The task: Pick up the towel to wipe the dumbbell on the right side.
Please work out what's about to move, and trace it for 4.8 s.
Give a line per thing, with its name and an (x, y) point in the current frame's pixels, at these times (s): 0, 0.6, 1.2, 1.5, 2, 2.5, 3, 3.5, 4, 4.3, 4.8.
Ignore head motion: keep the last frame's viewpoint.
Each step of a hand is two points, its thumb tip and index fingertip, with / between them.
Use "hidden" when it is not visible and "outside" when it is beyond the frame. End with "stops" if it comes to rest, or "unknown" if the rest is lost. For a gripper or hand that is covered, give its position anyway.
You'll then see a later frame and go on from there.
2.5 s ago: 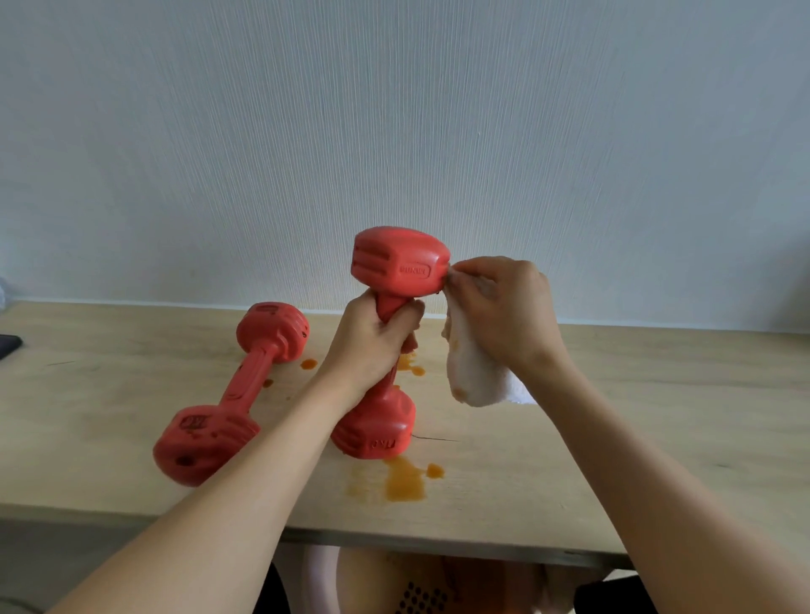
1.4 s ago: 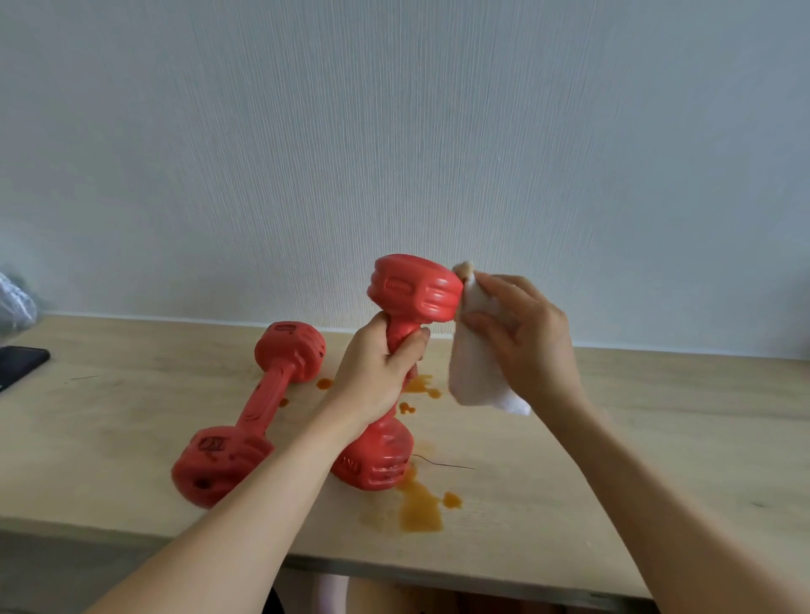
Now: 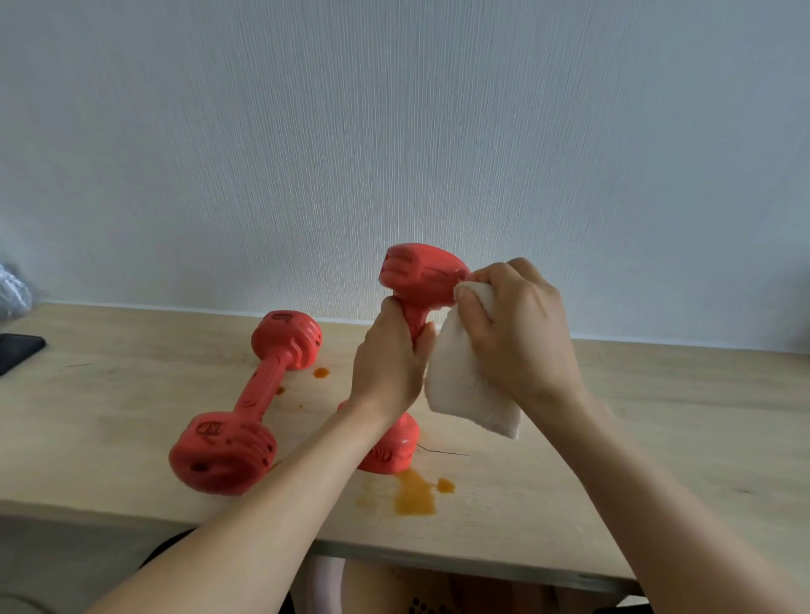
red dumbbell: (401, 361) (401, 366) (396, 361) (400, 365) (387, 361) (389, 360) (389, 361) (382, 359) (394, 359) (400, 363) (402, 368)
small white towel: (466, 361) (472, 355) (464, 354) (482, 356) (465, 343) (471, 350) (472, 345) (458, 334) (459, 343) (470, 345) (437, 292)
left hand: (428, 315)/(412, 313) (438, 323)/(433, 323) (425, 317)/(420, 326) (431, 327)/(426, 337) (412, 314)/(414, 322) (419, 315)/(418, 329) (432, 323)/(422, 331) (410, 310)/(404, 319) (421, 315)/(409, 311) (427, 322)/(419, 319) (423, 323)/(415, 326)
right hand: (464, 281)/(467, 279) (472, 292)/(466, 284) (468, 288)/(462, 269) (483, 289)/(474, 274) (463, 310)/(463, 282) (470, 307)/(461, 305) (464, 308)/(474, 278) (458, 284)/(474, 276) (465, 301)/(476, 301) (483, 295)/(478, 291) (440, 296)/(426, 263)

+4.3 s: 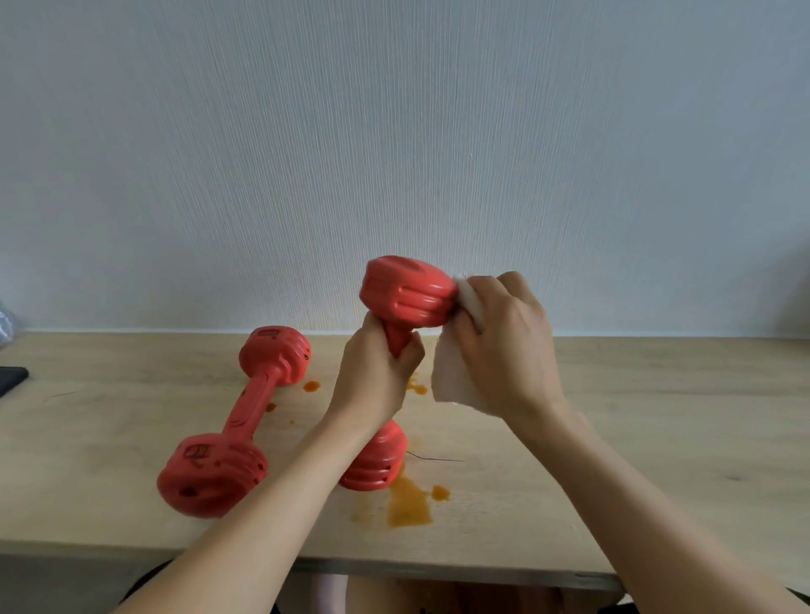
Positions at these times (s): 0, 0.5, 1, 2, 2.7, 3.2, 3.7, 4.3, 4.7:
red dumbbell: (389, 373) (391, 378) (388, 379) (389, 370) (386, 369) (388, 367) (380, 374) (368, 370) (382, 372)
small white towel: (456, 351) (419, 301) (448, 357) (451, 354) (440, 359) (446, 351) (471, 353) (425, 312) (436, 320)
left hand: (413, 331)/(404, 328) (409, 331)/(402, 335) (408, 334)/(404, 332) (405, 321)/(383, 314) (403, 319)/(379, 313) (401, 319)/(381, 312) (419, 344)/(413, 343) (388, 314)/(389, 325) (405, 318)/(406, 336)
right hand: (466, 301)/(461, 297) (421, 305)/(406, 272) (453, 319)/(448, 278) (446, 319)/(441, 298) (442, 324)/(439, 316) (442, 306)/(440, 290) (454, 303)/(452, 294) (413, 303)/(416, 288) (436, 294)/(422, 276)

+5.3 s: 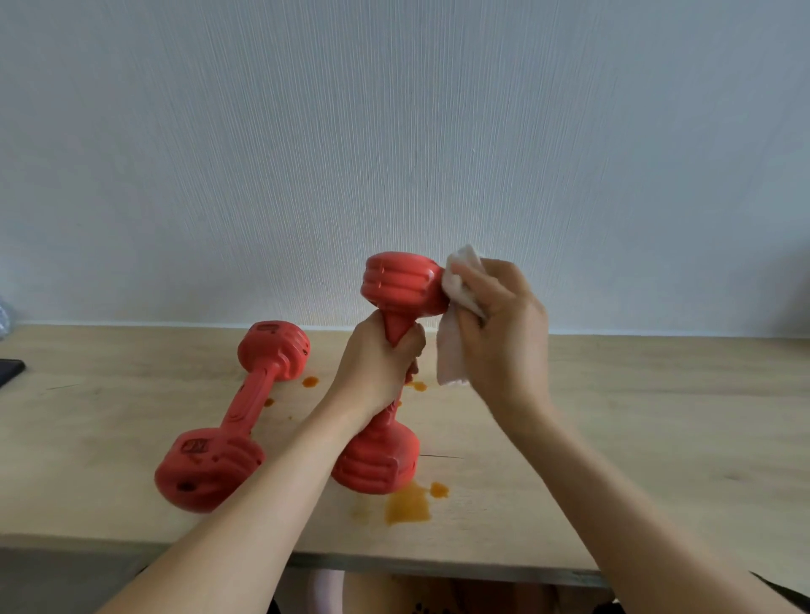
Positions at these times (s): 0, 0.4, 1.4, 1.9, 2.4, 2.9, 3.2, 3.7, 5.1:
red dumbbell: (391, 373) (399, 374) (390, 370) (392, 373) (389, 372) (394, 370) (388, 375) (381, 367) (365, 369)
small white towel: (457, 314) (471, 332) (459, 348) (466, 352) (454, 360) (459, 361) (449, 365) (446, 338) (433, 337)
left hand: (416, 328)/(414, 343) (431, 337)/(424, 351) (414, 319)/(406, 334) (418, 326)/(411, 339) (410, 320)/(399, 328) (416, 327)/(410, 338) (430, 336)/(419, 358) (400, 313)/(390, 321) (393, 316)/(395, 336)
right hand: (463, 285)/(442, 265) (479, 289)/(456, 265) (468, 321)/(460, 305) (466, 304)/(463, 320) (462, 333)/(460, 333) (463, 310)/(471, 334) (463, 315)/(466, 331) (443, 290)/(445, 297) (439, 305)/(430, 283)

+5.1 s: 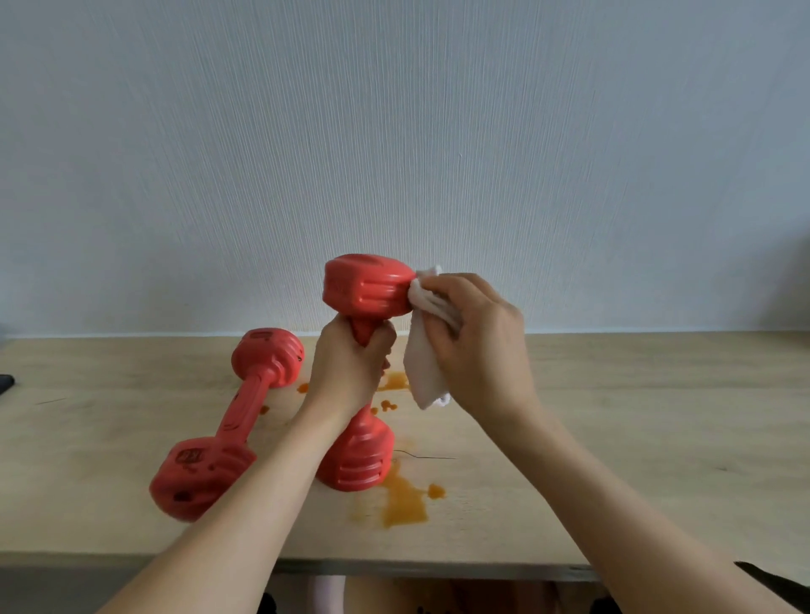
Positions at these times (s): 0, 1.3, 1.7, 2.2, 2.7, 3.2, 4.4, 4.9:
red dumbbell: (361, 372) (370, 372) (383, 382) (369, 378) (374, 388) (382, 388) (412, 385) (406, 376)
small white towel: (427, 339) (429, 349) (451, 350) (444, 306) (469, 337) (453, 308) (528, 360) (498, 273)
left hand: (387, 319)/(389, 339) (396, 326)/(400, 349) (430, 339)/(422, 363) (402, 332)/(396, 369) (412, 352)/(400, 381) (427, 358)/(412, 373) (464, 355)/(443, 372) (446, 352)/(426, 350)
right hand: (432, 307)/(422, 286) (436, 305)/(427, 309) (465, 310)/(445, 297) (450, 293)/(441, 262) (465, 303)/(445, 296) (441, 309)/(414, 283) (500, 288)/(463, 303) (534, 207)/(528, 231)

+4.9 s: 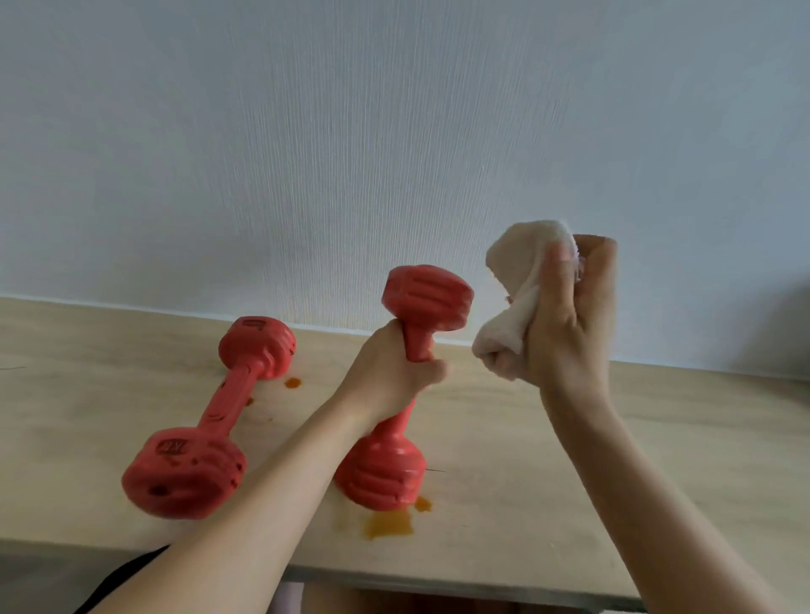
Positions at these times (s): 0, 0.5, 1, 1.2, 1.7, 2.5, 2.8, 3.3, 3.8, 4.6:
red dumbbell: (405, 384) (409, 405) (411, 393) (410, 391) (418, 388) (426, 381) (412, 375) (422, 374) (416, 361) (427, 380)
small white towel: (521, 294) (451, 321) (457, 311) (461, 318) (458, 303) (489, 317) (465, 312) (472, 326) (470, 323) (468, 361)
left hand: (448, 364)/(428, 359) (452, 378)/(441, 363) (434, 372)/(430, 351) (438, 365)/(428, 348) (439, 367)/(441, 338) (461, 369)/(430, 353) (438, 367)/(412, 355) (448, 380)/(443, 350) (431, 367)/(409, 357) (453, 410)/(450, 378)
right hand: (567, 232)/(558, 256) (411, 341)/(453, 281) (415, 321)/(442, 270) (414, 338)/(438, 284) (418, 312)/(454, 269) (439, 331)/(468, 289) (415, 316)/(466, 283) (430, 332)/(436, 295) (423, 322)/(460, 291) (440, 341)/(421, 315)

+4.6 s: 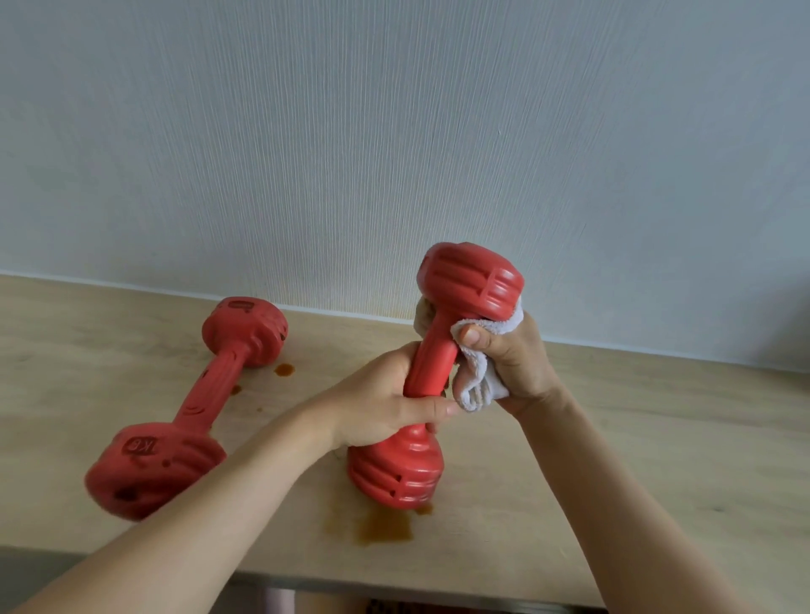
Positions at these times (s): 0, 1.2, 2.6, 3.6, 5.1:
red dumbbell: (430, 372) (418, 352) (456, 362) (490, 372) (464, 361)
small white towel: (477, 353) (468, 356) (483, 381) (606, 340) (526, 398)
left hand: (459, 407)/(455, 371) (429, 370)/(420, 356) (463, 404)/(471, 350) (516, 400)/(514, 372) (509, 336)/(498, 339)
right hand: (447, 331)/(425, 300) (429, 325)/(463, 354) (430, 402)/(445, 371) (591, 314)/(590, 315) (561, 368)/(532, 362)

